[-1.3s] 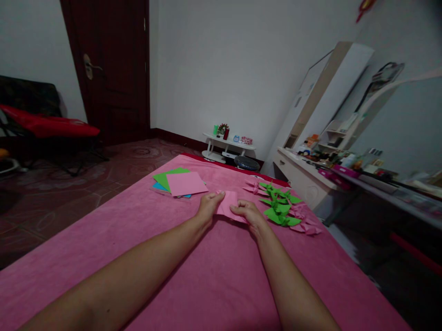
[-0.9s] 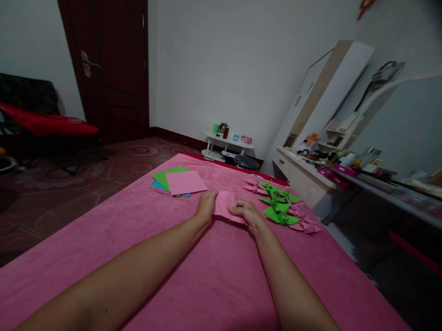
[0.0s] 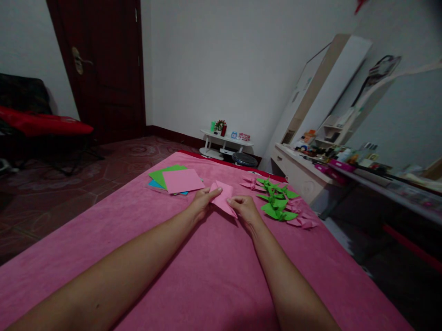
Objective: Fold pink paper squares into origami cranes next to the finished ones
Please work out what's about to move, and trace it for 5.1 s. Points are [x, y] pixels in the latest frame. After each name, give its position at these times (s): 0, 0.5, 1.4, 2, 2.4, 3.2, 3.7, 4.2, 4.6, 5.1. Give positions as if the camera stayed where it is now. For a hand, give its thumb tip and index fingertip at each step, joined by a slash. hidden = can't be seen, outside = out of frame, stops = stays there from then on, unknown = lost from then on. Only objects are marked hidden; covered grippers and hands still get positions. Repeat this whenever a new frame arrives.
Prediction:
partly folded pink origami paper: [223, 198] [220, 191] [220, 189] [217, 189] [212, 185] [218, 190] [228, 198] [227, 200] [227, 204] [225, 209]
left hand: [223, 190]/[221, 193] [227, 195]/[223, 197] [224, 193]/[222, 196] [220, 190]/[215, 192] [213, 185]/[208, 188] [222, 193]/[217, 195] [228, 199]/[221, 203] [226, 194]/[223, 200] [227, 198]/[220, 201] [230, 206]/[227, 202]
right hand: [227, 200]/[230, 207] [225, 200]/[228, 207] [225, 200]/[225, 206] [221, 211]/[224, 214] [223, 201]/[222, 210] [222, 210]/[226, 215] [233, 196]/[236, 205] [232, 198]/[233, 202] [226, 206]/[226, 201] [224, 212]/[224, 208]

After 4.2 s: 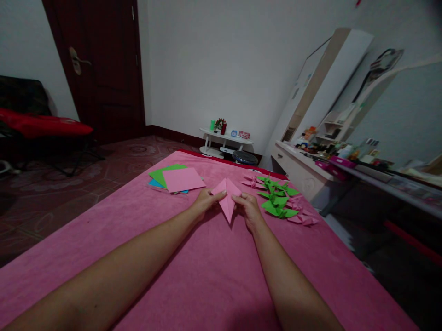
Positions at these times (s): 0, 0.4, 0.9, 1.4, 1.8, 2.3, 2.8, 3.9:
partly folded pink origami paper: [227, 198] [227, 202] [225, 206] [224, 211] [225, 213] [230, 203] [232, 192] [228, 191]
left hand: [226, 192]/[224, 198] [227, 196]/[220, 199] [231, 204]/[228, 200] [226, 193]/[219, 204] [227, 198]/[219, 205] [218, 202]/[230, 200] [227, 194]/[226, 198] [225, 198]/[223, 181]
right hand: [232, 195]/[234, 200] [226, 204]/[226, 199] [224, 210]/[225, 206] [223, 214]/[221, 208] [224, 209]/[227, 212] [234, 204]/[234, 202] [244, 187]/[240, 193] [235, 198]/[240, 185]

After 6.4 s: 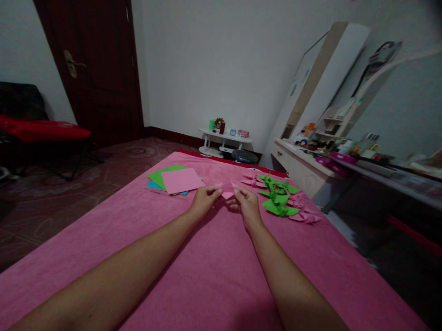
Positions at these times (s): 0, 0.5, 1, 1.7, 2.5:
left hand: [225, 191]/[225, 196] [220, 186]/[222, 194] [218, 186]/[224, 189] [221, 200]/[226, 196] [230, 199]/[216, 199]

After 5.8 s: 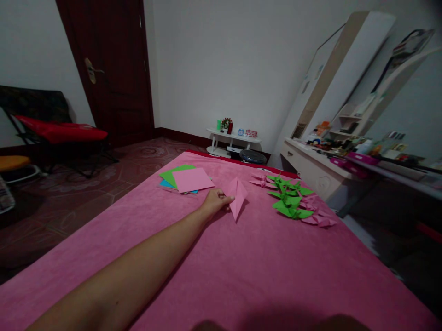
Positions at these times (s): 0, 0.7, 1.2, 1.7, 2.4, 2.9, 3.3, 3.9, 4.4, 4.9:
partly folded pink origami paper: [236, 197] [233, 190] [237, 195] [237, 194] [236, 190] [238, 195] [240, 197] [244, 196] [245, 196] [245, 191]
left hand: [238, 199]/[231, 201] [233, 193]/[227, 198] [238, 198]/[228, 201] [231, 190]/[231, 199] [234, 191]/[228, 198] [235, 192]/[227, 196] [234, 192]/[226, 197] [227, 187]/[225, 195] [231, 190]/[230, 187] [232, 194]/[227, 185]

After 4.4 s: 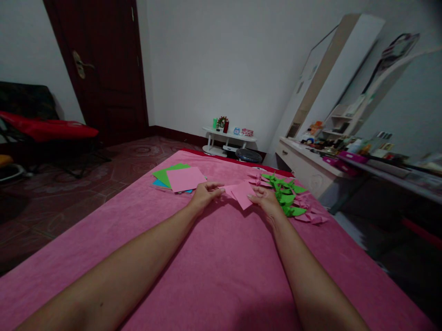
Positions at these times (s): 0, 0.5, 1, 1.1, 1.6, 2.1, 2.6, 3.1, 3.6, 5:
partly folded pink origami paper: [240, 194] [239, 190] [240, 191] [239, 192] [236, 192] [233, 192] [234, 203] [237, 213] [235, 214] [239, 218]
left hand: [225, 189]/[224, 186] [226, 193]/[221, 184] [223, 188]/[222, 185] [222, 188]/[222, 184] [220, 187]/[219, 184] [220, 188]/[218, 182] [224, 186]/[223, 182] [233, 192]/[231, 189] [231, 187]/[230, 189] [231, 187]/[228, 194]
right hand: [247, 196]/[248, 188] [252, 194]/[253, 192] [256, 193]/[252, 191] [257, 195]/[250, 193] [256, 197]/[247, 194] [250, 198]/[241, 199] [234, 191]/[233, 188] [233, 193]/[233, 196] stops

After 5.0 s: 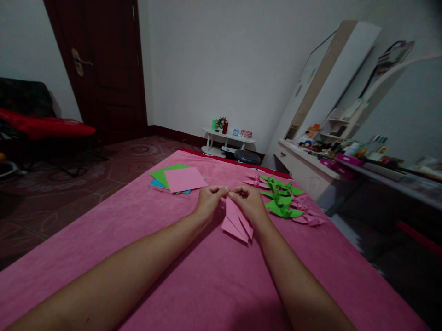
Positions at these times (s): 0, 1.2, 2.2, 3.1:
partly folded pink origami paper: [237, 219] [235, 202] [237, 200] [233, 207]
left hand: [230, 188]/[227, 195] [221, 184]/[219, 188] [217, 177]/[220, 190] [235, 203]/[225, 207]
right hand: [230, 194]/[231, 195] [237, 198]/[240, 186] [241, 194]/[243, 186] [253, 190]/[250, 191]

